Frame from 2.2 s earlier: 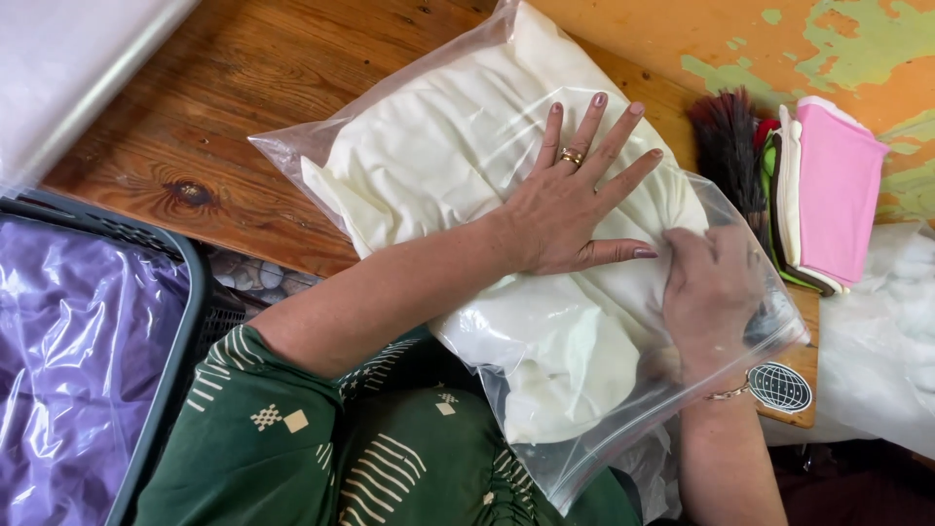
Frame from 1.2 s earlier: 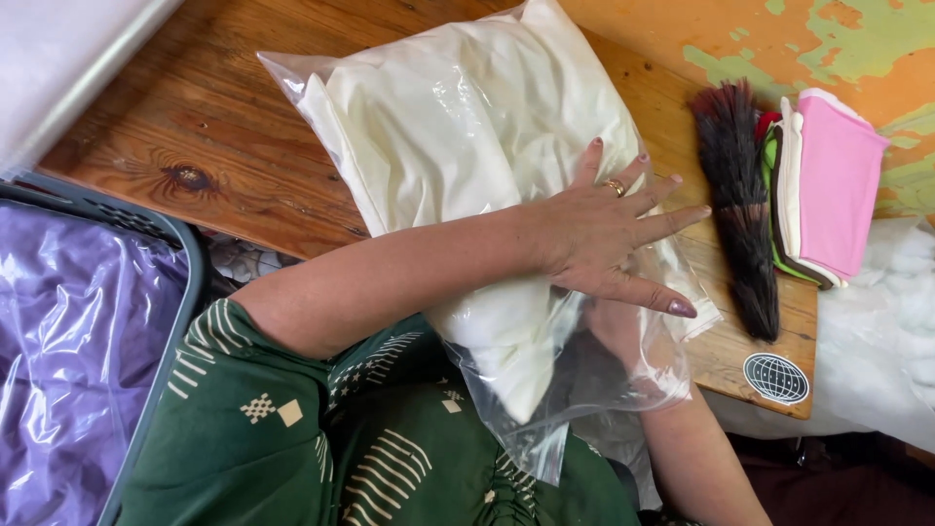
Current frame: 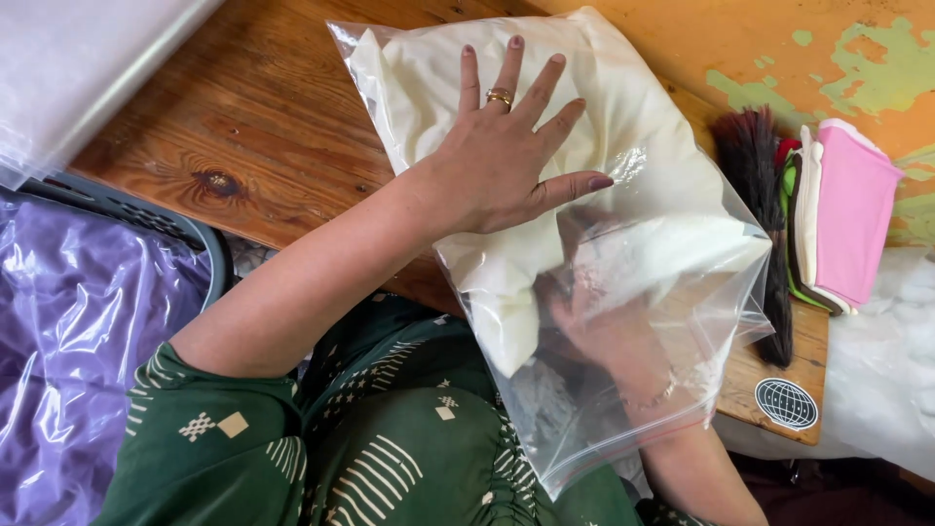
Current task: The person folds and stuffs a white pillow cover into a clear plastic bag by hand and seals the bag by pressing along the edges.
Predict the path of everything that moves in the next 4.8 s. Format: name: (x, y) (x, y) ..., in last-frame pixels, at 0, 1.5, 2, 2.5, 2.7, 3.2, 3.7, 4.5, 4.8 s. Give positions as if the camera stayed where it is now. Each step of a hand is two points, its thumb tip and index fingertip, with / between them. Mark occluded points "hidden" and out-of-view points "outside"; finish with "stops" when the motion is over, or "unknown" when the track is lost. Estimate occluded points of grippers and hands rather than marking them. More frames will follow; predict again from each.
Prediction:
clear plastic zip bag: (555, 234) (526, 218) (565, 214) (542, 213) (580, 195) (630, 170) (613, 173) (592, 172) (589, 174)
white pillow cover: (541, 175) (525, 180) (559, 177) (549, 178) (590, 166) (639, 149) (621, 152) (598, 157) (594, 160)
left hand: (606, 182)/(588, 104) (556, 249)/(559, 130) (535, 107)/(475, 5) (497, 153)/(432, 66) (535, 127)/(501, 20) (616, 111)/(588, 8) (594, 300)/(586, 217) (652, 100)/(650, 54) (645, 103)/(641, 62)
right hand: (544, 270)/(560, 205) (567, 319)/(616, 253) (605, 449)/(592, 383) (665, 203)/(689, 183) (725, 212)/(737, 190) (744, 228)/(793, 204) (645, 287)/(671, 241) (652, 98)/(689, 68) (647, 101)/(680, 75)

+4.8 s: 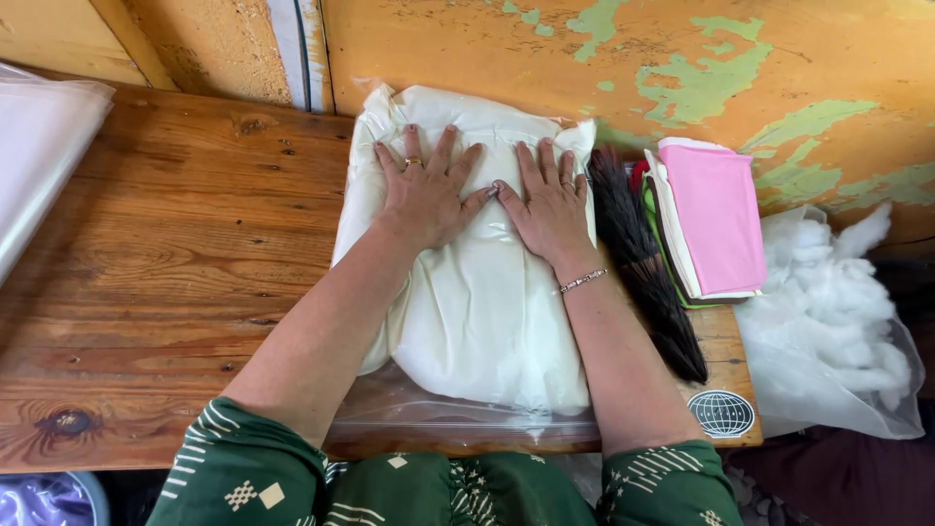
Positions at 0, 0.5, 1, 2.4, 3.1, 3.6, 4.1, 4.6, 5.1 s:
clear plastic zip bag: (467, 260) (472, 256) (476, 257) (478, 239) (468, 254) (455, 292) (464, 288) (470, 274) (462, 284)
white pillow cover: (467, 245) (472, 241) (475, 241) (479, 221) (468, 250) (453, 284) (463, 281) (468, 260) (460, 271)
left hand: (489, 190)/(478, 149) (490, 188)/(478, 145) (495, 185)/(479, 139) (434, 204)/(360, 126) (424, 390)/(421, 383) (443, 356)/(438, 361) (461, 356)/(451, 345) (380, 335)/(320, 316) (358, 327)/(333, 283)
right hand: (493, 184)/(519, 147) (501, 176)/(524, 145) (482, 341)/(500, 270) (583, 263)/(617, 214) (557, 411)/(556, 391) (469, 417)/(471, 405) (393, 379)/(414, 348) (409, 339)/(408, 323) (452, 422)/(449, 363)

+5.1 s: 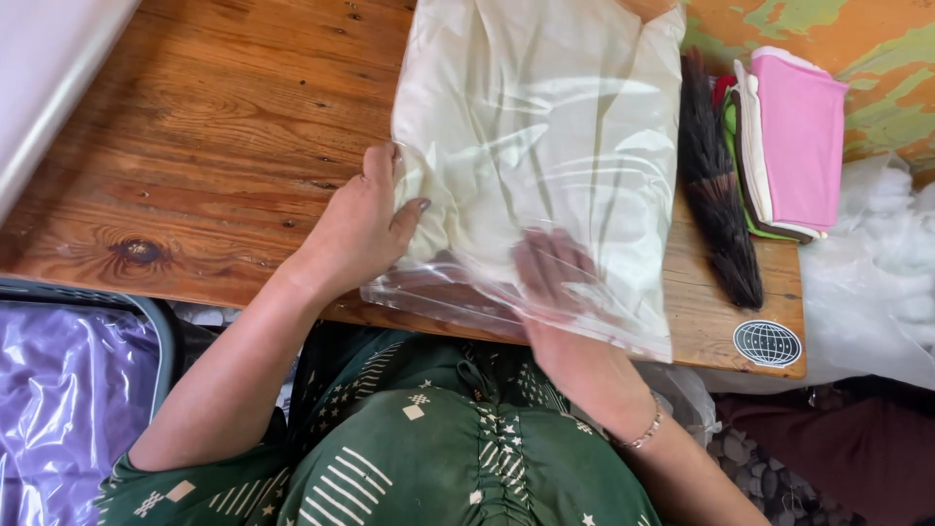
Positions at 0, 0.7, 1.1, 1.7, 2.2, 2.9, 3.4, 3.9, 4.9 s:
clear plastic zip bag: (533, 168) (535, 176) (522, 167) (526, 163) (524, 159) (519, 196) (470, 179) (428, 175) (426, 137)
white pillow cover: (533, 153) (535, 166) (522, 157) (527, 149) (525, 141) (517, 180) (464, 167) (413, 166) (413, 131)
left hand: (420, 204)/(397, 157) (508, 239)/(502, 191) (478, 243)/(485, 201) (446, 278)/(430, 237) (434, 242)/(431, 232) (509, 288)/(513, 187) (496, 249)/(472, 265) (552, 191)/(538, 108) (562, 138)/(547, 66)
right hand: (507, 307)/(509, 250) (515, 264)/(514, 230) (482, 341)/(485, 285) (638, 254)/(683, 217) (619, 245)/(636, 213) (611, 266)/(661, 197) (615, 151)/(610, 119) (672, 169)/(669, 166) (566, 234)/(556, 220)

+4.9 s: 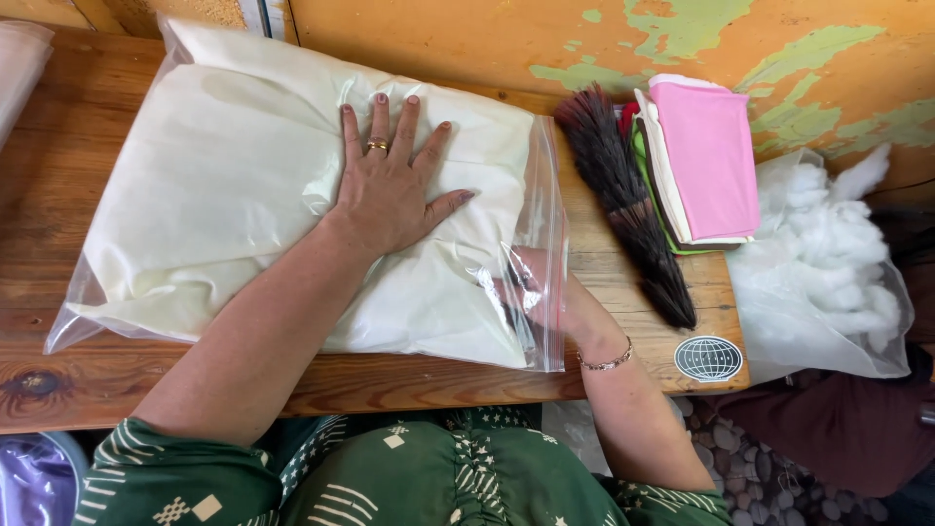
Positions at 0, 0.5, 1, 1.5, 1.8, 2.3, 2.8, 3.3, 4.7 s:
clear plastic zip bag: (333, 212) (333, 212) (330, 208) (336, 214) (342, 215) (347, 218) (342, 210) (329, 215) (336, 271)
white pillow cover: (318, 209) (319, 209) (315, 205) (322, 211) (328, 211) (332, 215) (328, 207) (318, 212) (326, 270)
left hand: (472, 194)/(449, 123) (470, 190)/(445, 121) (466, 189)/(440, 117) (512, 247)/(503, 170) (515, 273)/(509, 196) (522, 282)/(527, 200) (519, 270)/(514, 192) (520, 273)/(516, 199) (523, 186)/(495, 115)
right hand: (487, 289)/(478, 274) (496, 301)/(483, 248) (506, 305)/(511, 305) (509, 194)/(512, 170) (540, 178)/(545, 188) (579, 142)/(554, 177) (534, 170)/(527, 169) (534, 353)/(542, 356) (506, 122)/(456, 129)

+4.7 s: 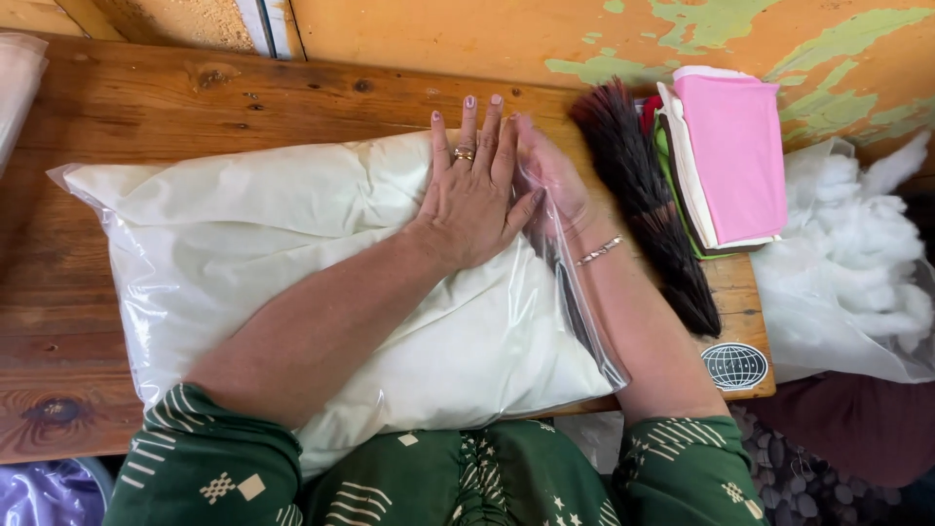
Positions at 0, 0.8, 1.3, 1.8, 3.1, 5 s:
clear plastic zip bag: (351, 285) (349, 280) (340, 278) (340, 278) (338, 279) (433, 259)
white pillow cover: (340, 285) (335, 283) (326, 282) (326, 282) (321, 284) (417, 257)
left hand: (543, 192)/(512, 116) (549, 209)/(510, 145) (538, 211)/(506, 134) (538, 211)/(508, 133) (536, 198)/(501, 139) unknown
right hand: (525, 125)/(471, 133) (540, 324)/(531, 285) (538, 375)/(541, 354) (561, 381)/(576, 378) (579, 372)/(597, 367) (505, 335)/(522, 265)

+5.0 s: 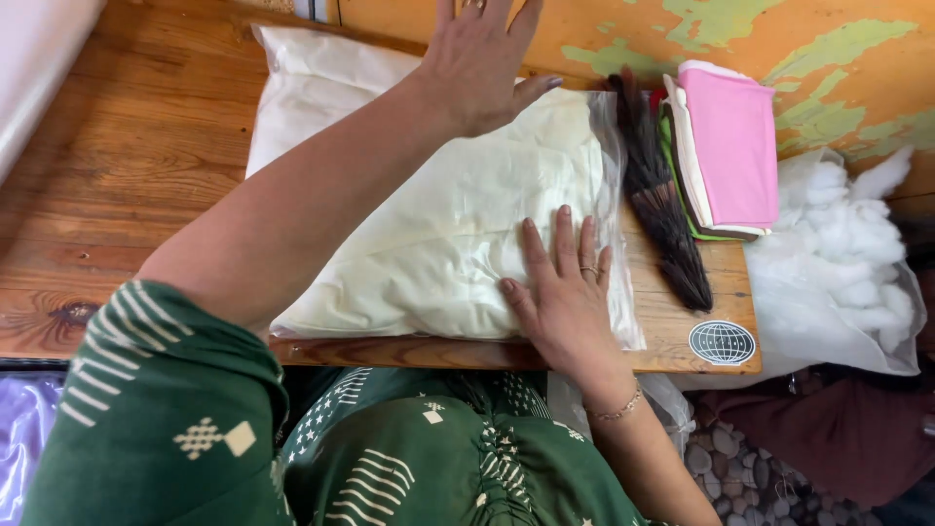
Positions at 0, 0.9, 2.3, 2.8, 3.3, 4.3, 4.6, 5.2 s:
clear plastic zip bag: (446, 205) (445, 194) (453, 188) (455, 191) (455, 185) (449, 161) (444, 175) (419, 234)
white pillow cover: (431, 202) (431, 191) (438, 185) (438, 188) (437, 183) (435, 158) (430, 172) (412, 234)
right hand: (508, 281)/(528, 218) (446, 144)/(468, 94) (438, 118)/(459, 72) (441, 124)/(461, 79) (441, 125)/(461, 79) (441, 203)/(454, 141) (439, 254)/(452, 183) (534, 145)/(564, 98)

